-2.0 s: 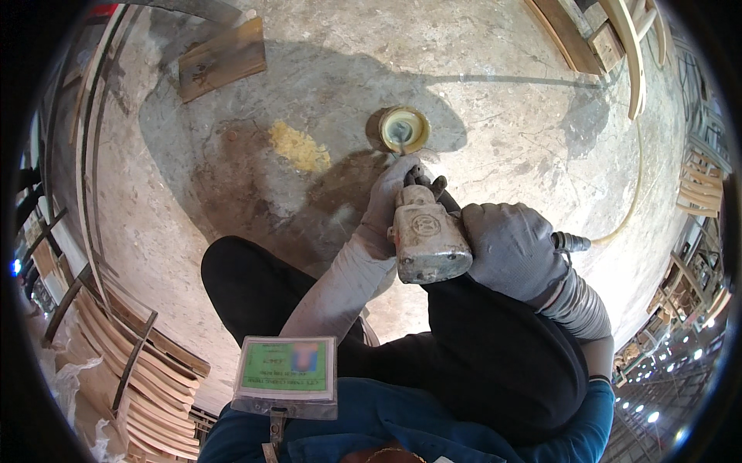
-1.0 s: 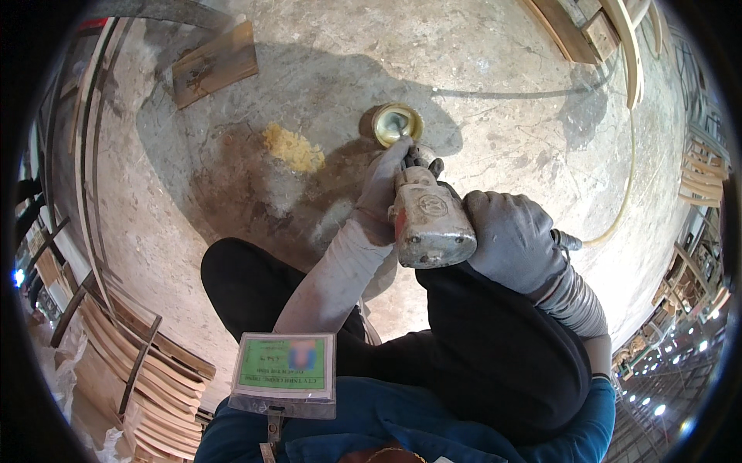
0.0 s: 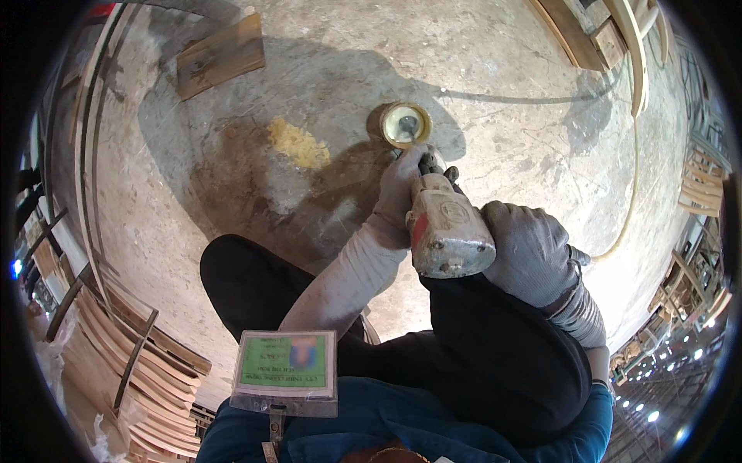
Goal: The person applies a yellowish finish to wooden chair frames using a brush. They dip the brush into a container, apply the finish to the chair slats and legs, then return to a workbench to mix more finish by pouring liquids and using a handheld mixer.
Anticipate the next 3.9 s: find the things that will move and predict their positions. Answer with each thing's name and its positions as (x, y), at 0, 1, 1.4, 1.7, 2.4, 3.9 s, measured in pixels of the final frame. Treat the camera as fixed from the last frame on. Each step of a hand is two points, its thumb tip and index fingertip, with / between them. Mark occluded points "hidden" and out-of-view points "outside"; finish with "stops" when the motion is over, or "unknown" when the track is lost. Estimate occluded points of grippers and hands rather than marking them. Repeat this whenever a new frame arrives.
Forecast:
silver pneumatic mixer drill: (449, 229) (442, 223) (435, 231) (440, 225) (445, 232) (463, 240)
thin metal mixing rod: (412, 137) (412, 137) (402, 142) (408, 136) (404, 145) (382, 123)
left hand: (424, 144)/(433, 156) (415, 142)/(428, 152) (412, 147)/(426, 155) (406, 143)/(427, 153) (411, 155)/(430, 165) (397, 146)/(427, 144)
right hand: (471, 242)/(493, 231) (465, 241)/(489, 224) (462, 238)/(480, 225) (466, 235)/(483, 223) (469, 243)/(486, 232) (484, 265)/(492, 226)

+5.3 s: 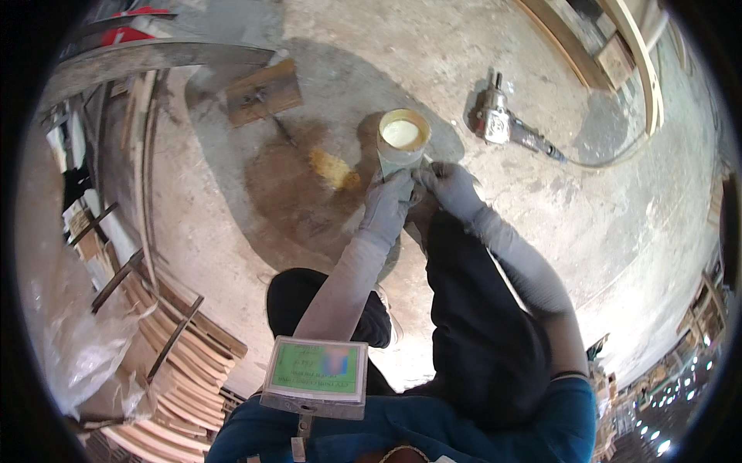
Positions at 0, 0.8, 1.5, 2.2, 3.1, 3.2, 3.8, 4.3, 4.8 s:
round cup of yellowish finish: (402, 137) hidden hidden hidden hidden hidden outside outside outside
thin wooden-handled brush: (431, 163) hidden hidden hidden hidden hidden outside outside outside
gray-green sandpaper sheet: (392, 179) hidden hidden hidden hidden hidden outside outside outside

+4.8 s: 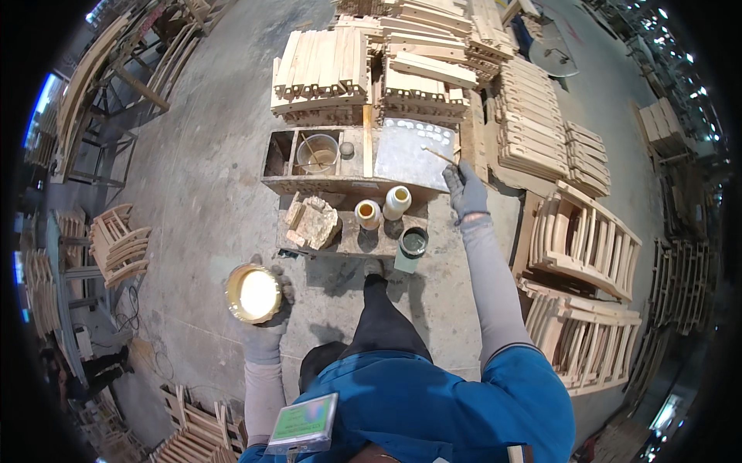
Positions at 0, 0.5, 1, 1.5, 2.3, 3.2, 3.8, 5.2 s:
round cup of yellowish finish: (254, 294) (235, 276) (224, 325) (254, 457) outside outside outside outside
thin wooden-handled brush: (446, 160) (437, 139) (434, 133) (230, 418) outside outside outside outside
gray-green sandpaper sheet: (229, 346) (203, 263) (193, 313) outside outside outside outside outside
left hand: (230, 283)/(258, 259) (212, 270)/(233, 246) (204, 326)/(217, 292) outside/(235, 446) outside outside outside outside
right hand: (464, 165)/(457, 160) (444, 133)/(441, 138) (442, 131)/(445, 128) (239, 419)/(228, 416) outside outside outside outside

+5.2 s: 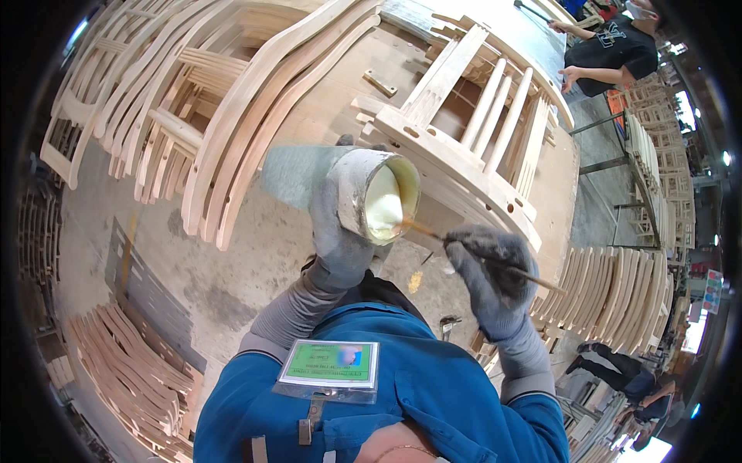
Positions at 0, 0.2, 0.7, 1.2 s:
round cup of yellowish finish: (377, 196) (386, 160) (385, 100) (381, 90)
thin wooden-handled brush: (482, 256) (473, 215) (464, 126) (476, 114)
gray-green sandpaper sheet: (297, 175) (308, 152) (347, 54) (343, 47)
left hand: (329, 191)/(356, 144) (339, 142)/(363, 112) (350, 63)/(390, 71) (354, 54)/(390, 67)
right hand: (454, 258)/(470, 243) (480, 217)/(495, 206) (458, 137)/(455, 115) (452, 119)/(469, 107)

